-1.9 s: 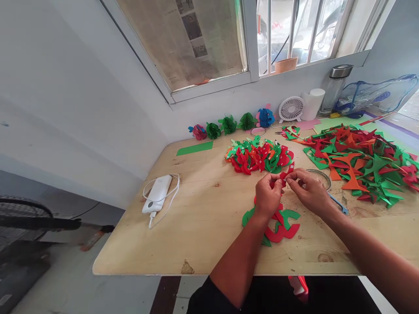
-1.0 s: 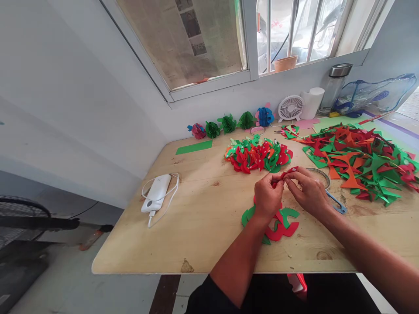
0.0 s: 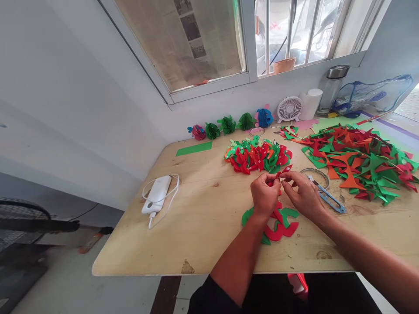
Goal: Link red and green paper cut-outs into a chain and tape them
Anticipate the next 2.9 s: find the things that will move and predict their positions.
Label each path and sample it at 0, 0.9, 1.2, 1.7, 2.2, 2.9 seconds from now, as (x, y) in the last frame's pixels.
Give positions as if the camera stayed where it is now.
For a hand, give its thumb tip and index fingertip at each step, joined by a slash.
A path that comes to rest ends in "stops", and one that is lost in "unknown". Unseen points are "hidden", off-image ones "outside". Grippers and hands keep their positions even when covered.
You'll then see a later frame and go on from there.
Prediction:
left hand: (279, 181)/(281, 181) (288, 179)/(284, 180) stops

